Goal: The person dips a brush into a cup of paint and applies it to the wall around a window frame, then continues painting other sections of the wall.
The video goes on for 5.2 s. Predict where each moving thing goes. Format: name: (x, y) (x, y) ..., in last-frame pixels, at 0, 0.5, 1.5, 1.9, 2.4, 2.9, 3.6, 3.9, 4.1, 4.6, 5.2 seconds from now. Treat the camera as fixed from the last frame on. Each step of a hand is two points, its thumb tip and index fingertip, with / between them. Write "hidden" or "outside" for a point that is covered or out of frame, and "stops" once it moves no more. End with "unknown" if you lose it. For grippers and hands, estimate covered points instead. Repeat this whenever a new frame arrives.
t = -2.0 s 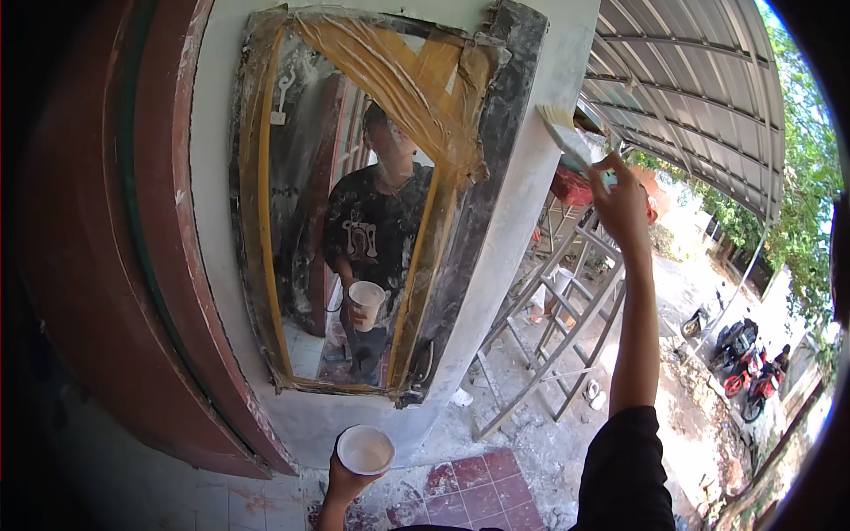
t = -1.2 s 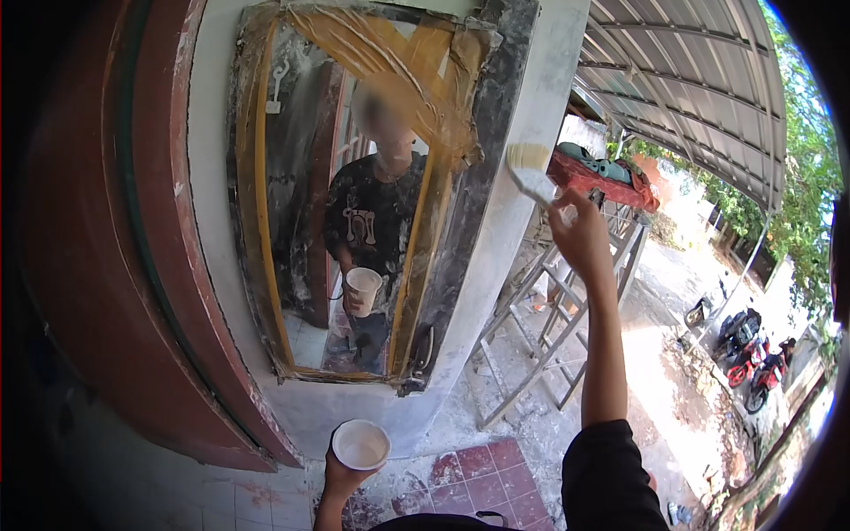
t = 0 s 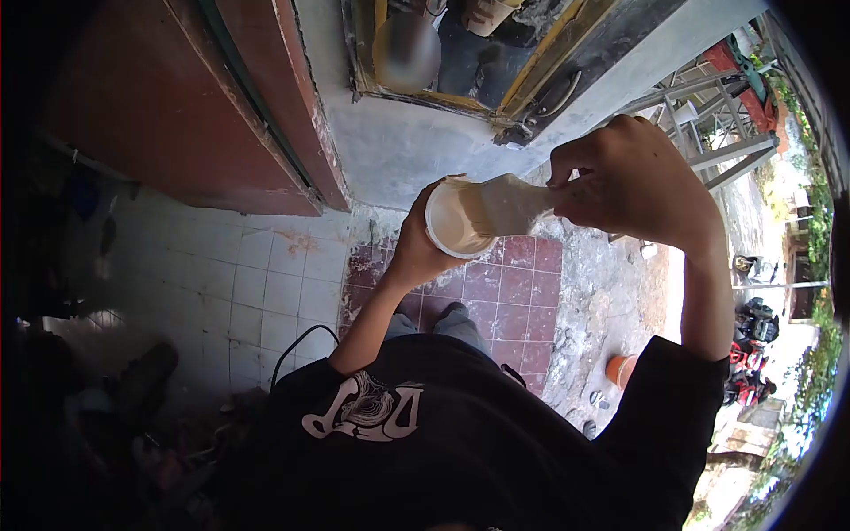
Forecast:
white plastic paint cup: (460, 219) (467, 233) (499, 212) (557, 193) (613, 147) (585, 147) (545, 131) (536, 122) (542, 122) (525, 129) (518, 130)
paintbrush with orange handle tip: (521, 203) (505, 231) (573, 197) (668, 176) (665, 137) hidden hidden hidden hidden (733, 70) hidden
left hand: (483, 253)/(461, 183) (489, 266)/(466, 194) (516, 252)/(496, 173) (568, 236)/(558, 156) (630, 189)/(619, 120) (604, 186)/(587, 131) (571, 170)/(545, 112) (565, 160)/(537, 102) (566, 157)/(540, 100) (551, 164)/(526, 108) (543, 171)/(519, 107)
right hand: (577, 200)/(569, 188) (557, 202)/(545, 196) (612, 202)/(616, 165) (710, 180)/(716, 155) (716, 140)/(707, 133) unknown

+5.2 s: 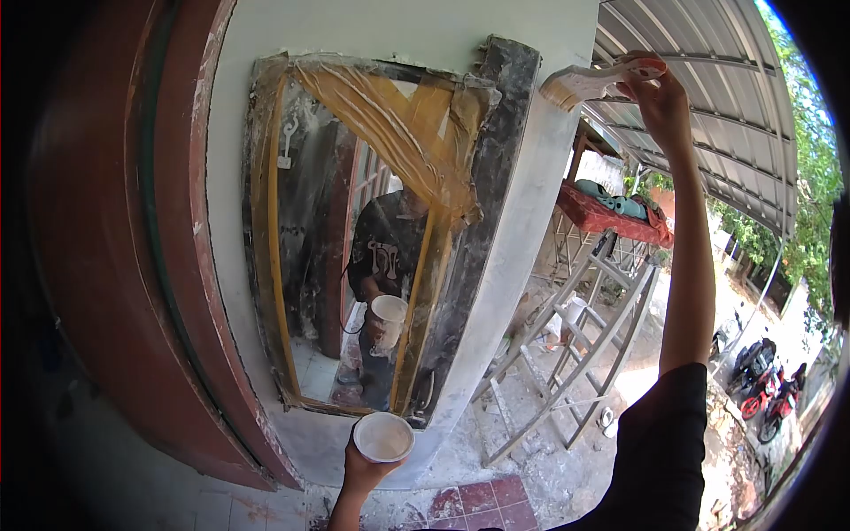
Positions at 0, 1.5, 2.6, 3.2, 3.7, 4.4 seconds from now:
white plastic paint cup: (382, 438) (377, 435) (385, 436) (330, 467) (314, 482) (323, 481)
paintbrush with orange handle tip: (595, 82) (565, 256) (612, 128) hidden hidden (495, 341)
left hand: (407, 459)/(381, 423) (406, 456)/(378, 419) (412, 456)/(385, 420) (351, 483)/(326, 454) (337, 496)/(311, 467) (345, 498)/(323, 469)
right hand: (627, 74)/(624, 61) (588, 289)/(584, 281) (624, 140)/(622, 125) (574, 311)/(571, 300) (532, 358)/(535, 346) (499, 382)/(494, 377)

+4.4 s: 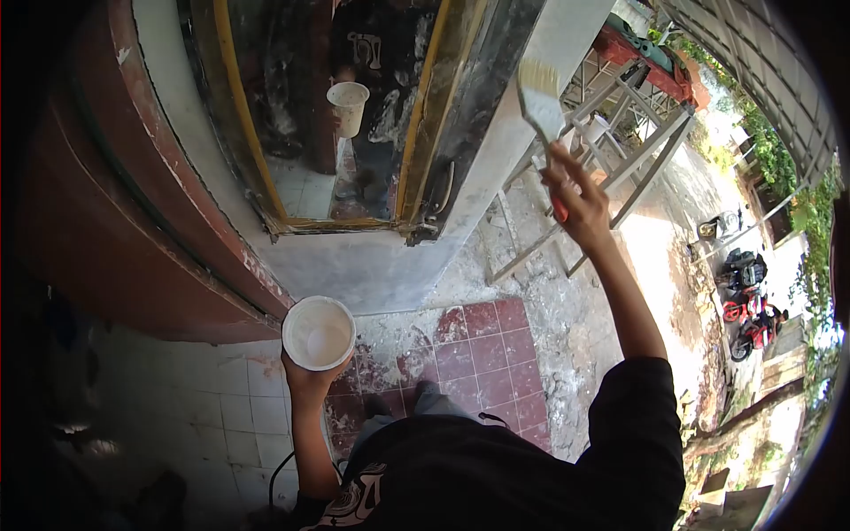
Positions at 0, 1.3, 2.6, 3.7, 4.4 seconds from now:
white plastic paint cup: (319, 333) (391, 292) (408, 314) (414, 333) (417, 335)
paintbrush with orange handle tip: (546, 122) (514, 197) (512, 192) (469, 274) (507, 224)
left hand: (349, 352)/(317, 315) (422, 318)/(384, 273) (438, 331)/(404, 299) (442, 347)/(408, 316) (446, 349)/(411, 318)
right hand: (547, 181)/(544, 171) (521, 245)/(524, 243) (516, 225)/(519, 215) (486, 282)/(478, 280) (525, 244)/(514, 237)

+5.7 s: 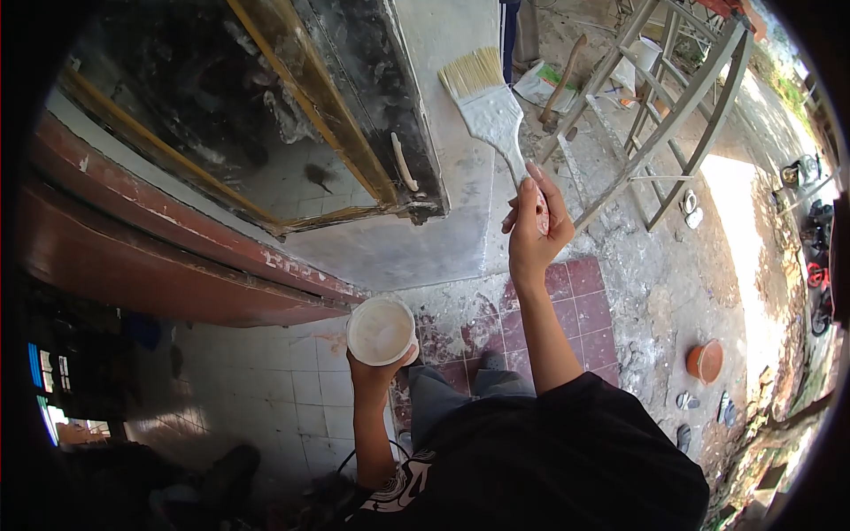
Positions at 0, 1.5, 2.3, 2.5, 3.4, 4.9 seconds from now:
white plastic paint cup: (381, 332) (346, 357) (354, 343) (354, 345) (365, 353) (392, 396)
paintbrush with orange handle tip: (499, 129) outside (494, 150) (494, 169) (513, 259) (432, 309)
left hand: (416, 349)/(380, 314) (384, 370)/(325, 341) (391, 359)/(337, 326) (390, 359)/(336, 328) (400, 370)/(344, 334) (426, 412)/(385, 379)
right hand: (524, 185)/(527, 169) (517, 59)/(521, 34) (520, 202)/(522, 182) (519, 219)/(521, 199) (550, 270)/(541, 260) (487, 329)/(469, 323)

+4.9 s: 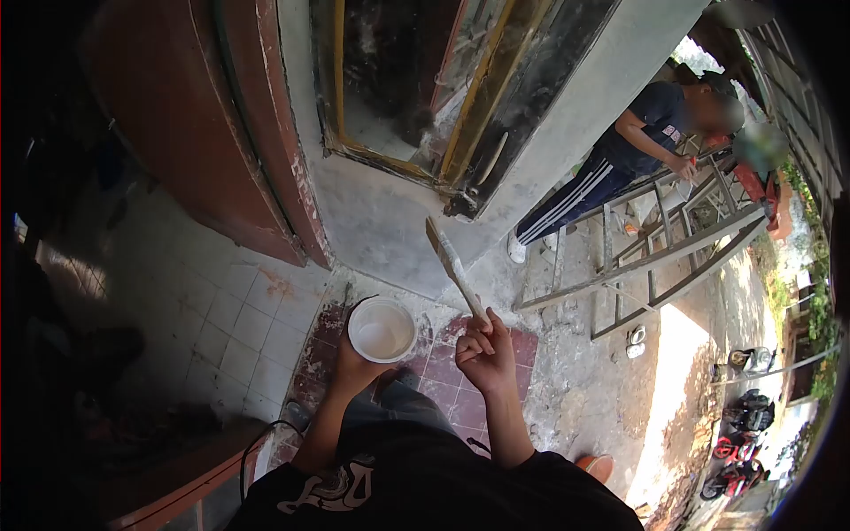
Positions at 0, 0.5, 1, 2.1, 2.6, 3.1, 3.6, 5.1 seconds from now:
white plastic paint cup: (381, 331) (293, 354) (223, 372) (213, 371) (216, 405) (312, 456) (376, 487) (516, 444)
paintbrush with orange handle tip: (458, 272) (361, 290) (255, 313) (212, 333) (266, 337) (365, 365) (414, 399) (601, 335)
left hand: (406, 360)/(384, 312) (320, 386)/(286, 333) (256, 387)/(212, 355) (242, 378)/(190, 366) (244, 404)/(195, 394) (341, 444)/(302, 447) (403, 474)/(361, 482) (536, 440)/(508, 438)
right hand: (493, 310)/(483, 298) (403, 325)/(397, 343) (298, 338)/(284, 349) (251, 346)/(238, 366) (303, 341)/(291, 343) (390, 361)/(392, 371) (449, 394)/(450, 399) (640, 331)/(625, 330)

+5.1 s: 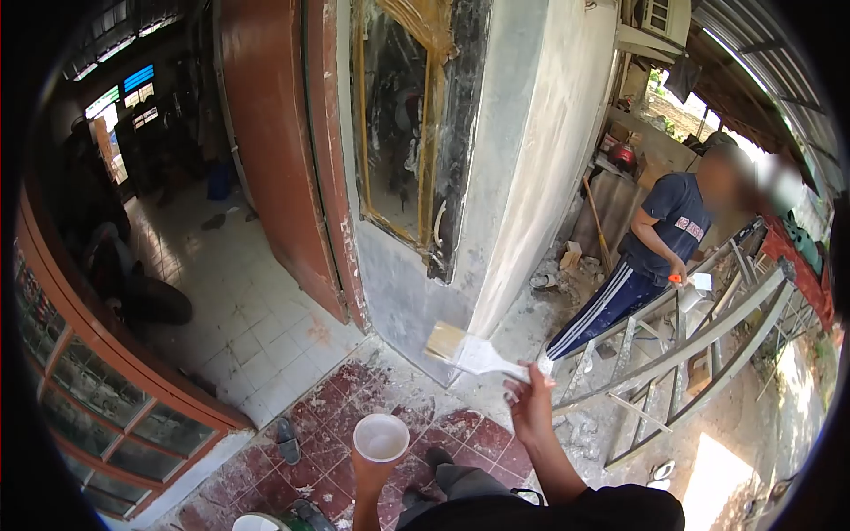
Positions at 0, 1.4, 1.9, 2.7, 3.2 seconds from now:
white plastic paint cup: (381, 438) (468, 348) (513, 335) (525, 334) (479, 326)
paintbrush with orange handle tip: (483, 356) (576, 274) (555, 300) (550, 310) (522, 294)
left hand: (405, 450)/(376, 426) (491, 359)/(454, 334) (533, 344)/(501, 319) (543, 346)/(513, 317) (504, 335)/(468, 309)
right hand: (533, 366)/(520, 364) (619, 263)/(611, 260) (565, 299)/(561, 291) (551, 315)/(547, 308) (539, 281)/(536, 277)

